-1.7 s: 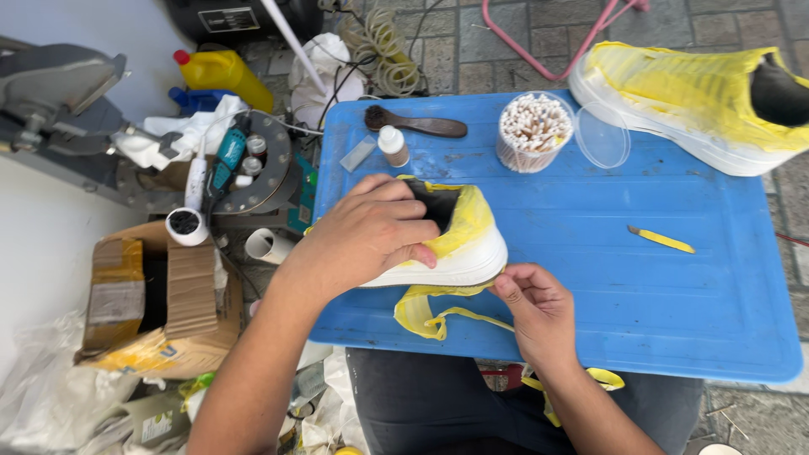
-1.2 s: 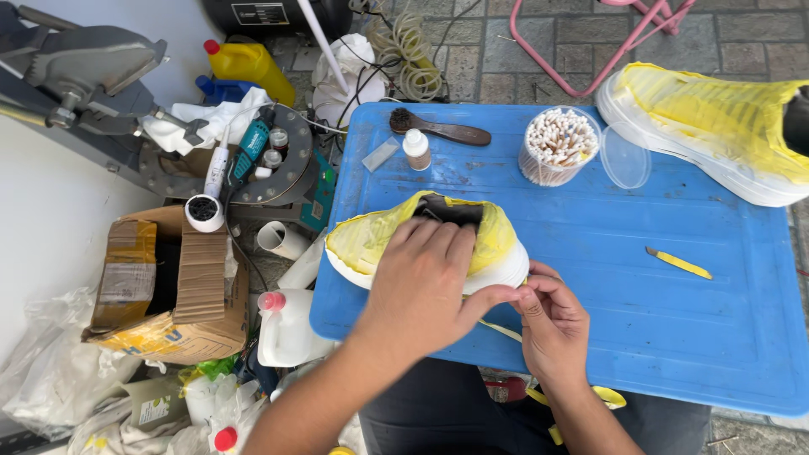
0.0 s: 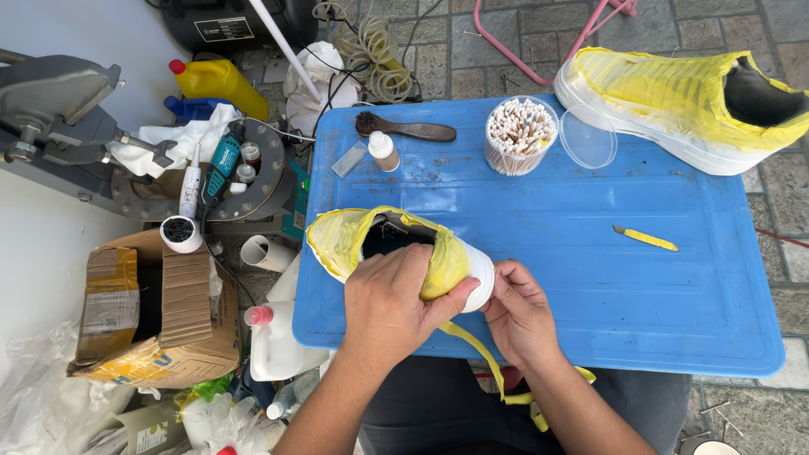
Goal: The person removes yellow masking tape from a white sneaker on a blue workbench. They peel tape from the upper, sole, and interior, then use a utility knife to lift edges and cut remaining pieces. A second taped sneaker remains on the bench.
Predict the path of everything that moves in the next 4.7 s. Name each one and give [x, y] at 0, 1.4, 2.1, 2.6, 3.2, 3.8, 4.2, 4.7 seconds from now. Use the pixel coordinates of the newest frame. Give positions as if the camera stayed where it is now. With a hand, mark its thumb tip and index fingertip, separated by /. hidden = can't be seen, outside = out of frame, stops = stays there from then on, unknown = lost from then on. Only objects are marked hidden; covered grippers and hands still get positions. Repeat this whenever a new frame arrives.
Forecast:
white sneaker with yellow tape: [398, 253] [402, 279] [432, 272] [426, 271] [432, 272] [425, 276] [426, 277] [422, 264]
long yellow masking tape strip: [478, 348] [491, 363] [500, 329] [479, 315] [478, 325] [472, 318] [474, 308] [469, 292]
left hand: [478, 287]/[431, 260] [462, 319]/[426, 303] [447, 346]/[436, 313] [424, 345]/[416, 310] [414, 363]/[407, 329] [395, 354]/[392, 327] [398, 355]/[389, 327] [406, 284]/[394, 294]
right hand: [499, 276]/[487, 276] [499, 300]/[486, 300] [511, 326]/[501, 321] [495, 335]/[488, 336] [478, 336]/[467, 337] [482, 327]/[470, 332] [462, 331]/[461, 333] [459, 322]/[454, 321]

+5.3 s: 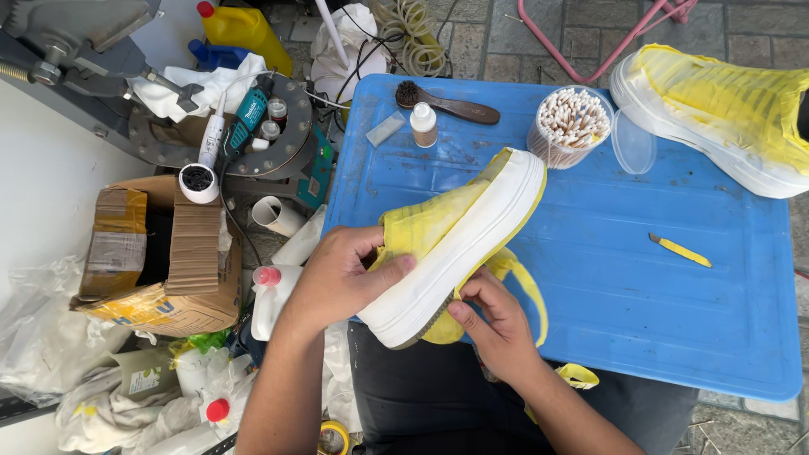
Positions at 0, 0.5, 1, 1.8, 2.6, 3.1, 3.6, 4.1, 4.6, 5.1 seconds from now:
white sneaker with yellow tape: [449, 243] [428, 233] [429, 243] [437, 254] [440, 251] [440, 251] [437, 249] [438, 254] [424, 248] [421, 249]
long yellow masking tape strip: [487, 284] [457, 288] [458, 297] [466, 308] [474, 305] [484, 299] [483, 291] [477, 296] [473, 287] [483, 283]
left hand: [412, 259]/[414, 254] [379, 252]/[383, 242] [386, 256]/[396, 243] [391, 256]/[399, 251] [388, 257]/[392, 252] [385, 262]/[385, 258] [371, 264]/[372, 257] [377, 271]/[379, 262] [361, 260]/[370, 245] [358, 248]/[370, 237]
right hand: [451, 304]/[453, 300] [456, 301]/[449, 293] [460, 291]/[457, 292] [472, 286]/[479, 285] [491, 280]/[498, 275] [512, 285]/[516, 276] [534, 278]/[528, 277] [525, 269]/[528, 265] [525, 279]/[535, 275] [532, 268]/[546, 271]

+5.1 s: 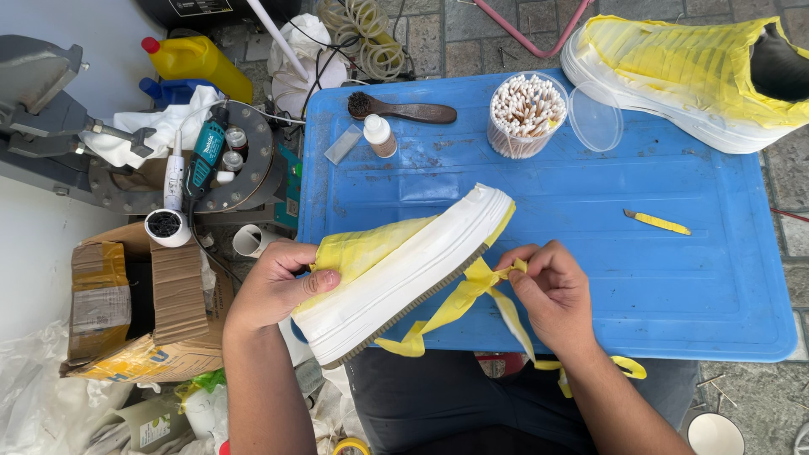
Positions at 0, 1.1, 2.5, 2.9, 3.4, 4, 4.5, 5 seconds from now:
white sneaker with yellow tape: [399, 269] [412, 243] [351, 273] [343, 264] [370, 239] [401, 227] [409, 223] [417, 236]
yellow utility knife: [657, 222] [657, 222] [657, 222] [657, 222] [657, 222] [657, 222] [640, 215] [544, 232]
long yellow masking tape strip: [468, 293] [488, 257] [587, 258] [659, 276] [764, 375] [690, 361] stops
short yellow masking tape strip: hidden hidden [453, 235] [445, 226] [472, 214] [489, 230] [501, 205] [524, 191]
left hand: [335, 280]/[346, 265] [359, 250]/[371, 245] [282, 274]/[294, 266] [278, 266]/[288, 257] [308, 257]/[316, 251] [361, 262]/[336, 256] [368, 220]/[351, 224] [369, 207]/[369, 229]
right hand: [514, 270]/[528, 273] [425, 327]/[440, 313] [659, 249]/[656, 269] [736, 280]/[733, 295] outside [701, 242]/[720, 221] [658, 222]/[669, 217] [528, 251]/[543, 232]

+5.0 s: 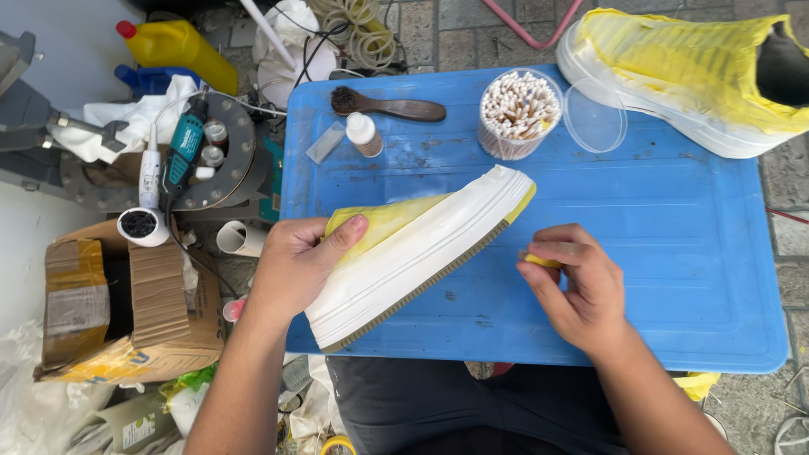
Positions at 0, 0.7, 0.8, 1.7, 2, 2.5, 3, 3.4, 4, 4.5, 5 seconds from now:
white sneaker with yellow tape: [411, 250] [415, 260] [415, 261] [398, 250] [407, 251] [405, 252] [395, 249] [391, 241] [385, 246] [380, 263] [375, 269]
yellow utility knife: [541, 260] [532, 239] [531, 240] [538, 262] [604, 278] stops
short yellow masking tape strip: [521, 205] [527, 211] [526, 212] [504, 235] [512, 246] [504, 254] [527, 245] [532, 248] [506, 262] [506, 279] [494, 309]
left hand: [361, 222]/[361, 242] [361, 225]/[361, 259] [360, 225]/[361, 258] [352, 251]/[337, 245] [355, 257]/[327, 260] [362, 266]/[318, 277] [348, 265]/[311, 265] [362, 281]/[323, 270] [392, 238]/[343, 249] [382, 253]/[342, 250] [403, 226]/[342, 238]
right hand: [525, 266]/[540, 248] [513, 247]/[521, 223] [515, 248]/[520, 225] [540, 273]/[543, 249] [568, 270]/[582, 249] [497, 270]/[507, 257] [548, 249]/[557, 246] [545, 265]/[553, 228] [508, 265]/[508, 255] [522, 278]/[522, 264] [477, 327]/[480, 305]

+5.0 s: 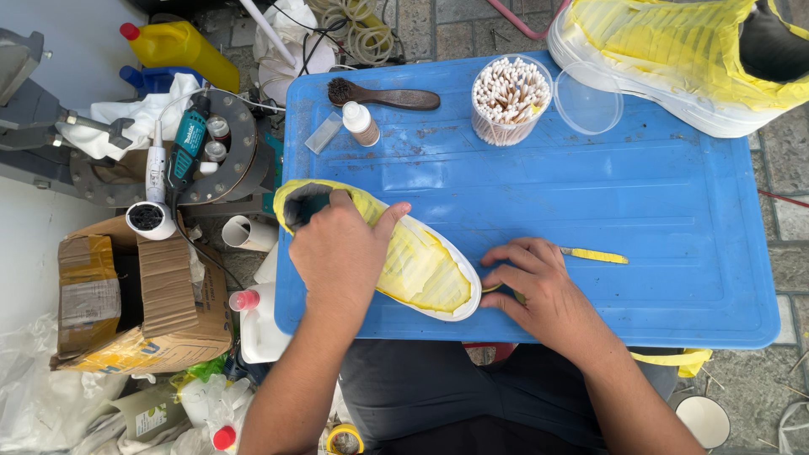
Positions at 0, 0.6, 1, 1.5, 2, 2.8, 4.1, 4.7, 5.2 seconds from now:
white sneaker with yellow tape: [382, 250] [356, 236] [349, 248] [405, 229] [460, 238] [499, 181] [468, 216] [469, 242] [435, 247]
short yellow masking tape strip: [499, 289] [480, 292] [555, 250] hidden hidden hidden hidden hidden hidden
left hand: [409, 208]/[348, 221] [352, 213]/[329, 196] [349, 238]/[329, 211] [395, 210]/[397, 198] [495, 206]/[495, 204] [466, 294]/[466, 256] [512, 379]/[519, 354] [496, 279]/[467, 248] [423, 276]/[419, 260]
right hand: [482, 308]/[485, 286] [483, 298]/[480, 297] [556, 261]/[561, 251] [627, 232]/[630, 218] [532, 227]/[524, 202] [592, 177]/[588, 168] [519, 272]/[524, 246] [541, 317]/[551, 268] [483, 413]/[465, 368]

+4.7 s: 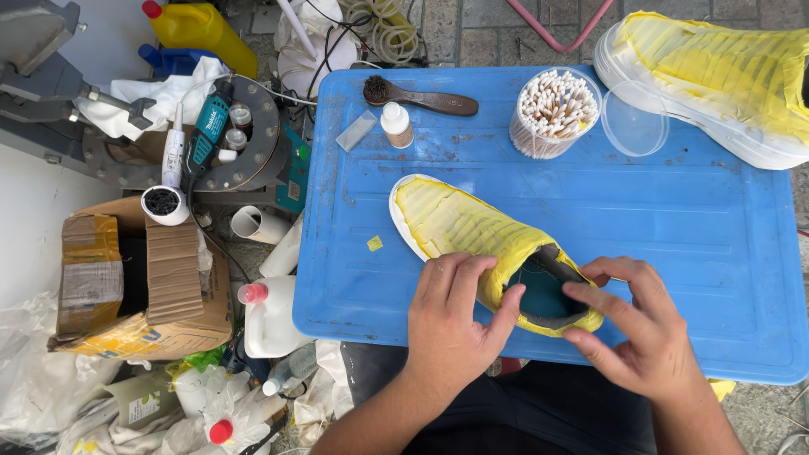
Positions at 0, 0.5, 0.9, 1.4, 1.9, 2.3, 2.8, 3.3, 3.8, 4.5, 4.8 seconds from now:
white sneaker with yellow tape: [493, 250] [461, 254] [454, 263] [447, 245] [448, 222] [452, 221] [452, 221] [463, 214] [501, 244] [498, 276] [502, 291]
yellow utility knife: [634, 274] [634, 274] [634, 274] [634, 274] [619, 269] [613, 262] [651, 259] [671, 271] stops
left hand: [519, 290]/[491, 256] [444, 282]/[441, 266] [456, 330]/[428, 309] [382, 259]/[375, 245] [404, 260]/[404, 245] [446, 291]/[452, 273] [373, 272]/[372, 238] [394, 243]/[384, 231] [434, 219]/[424, 212] [410, 241]/[429, 235] [477, 280]/[477, 248]
right hand: [561, 330]/[575, 281] [497, 426]/[481, 379] [566, 290]/[562, 274] [603, 266]/[610, 250] [617, 278]/[620, 264] [607, 262]/[610, 255] [645, 255]/[647, 250] [622, 237]/[628, 226] [568, 218]/[556, 190] [496, 258]/[480, 226] [506, 266]/[499, 236]

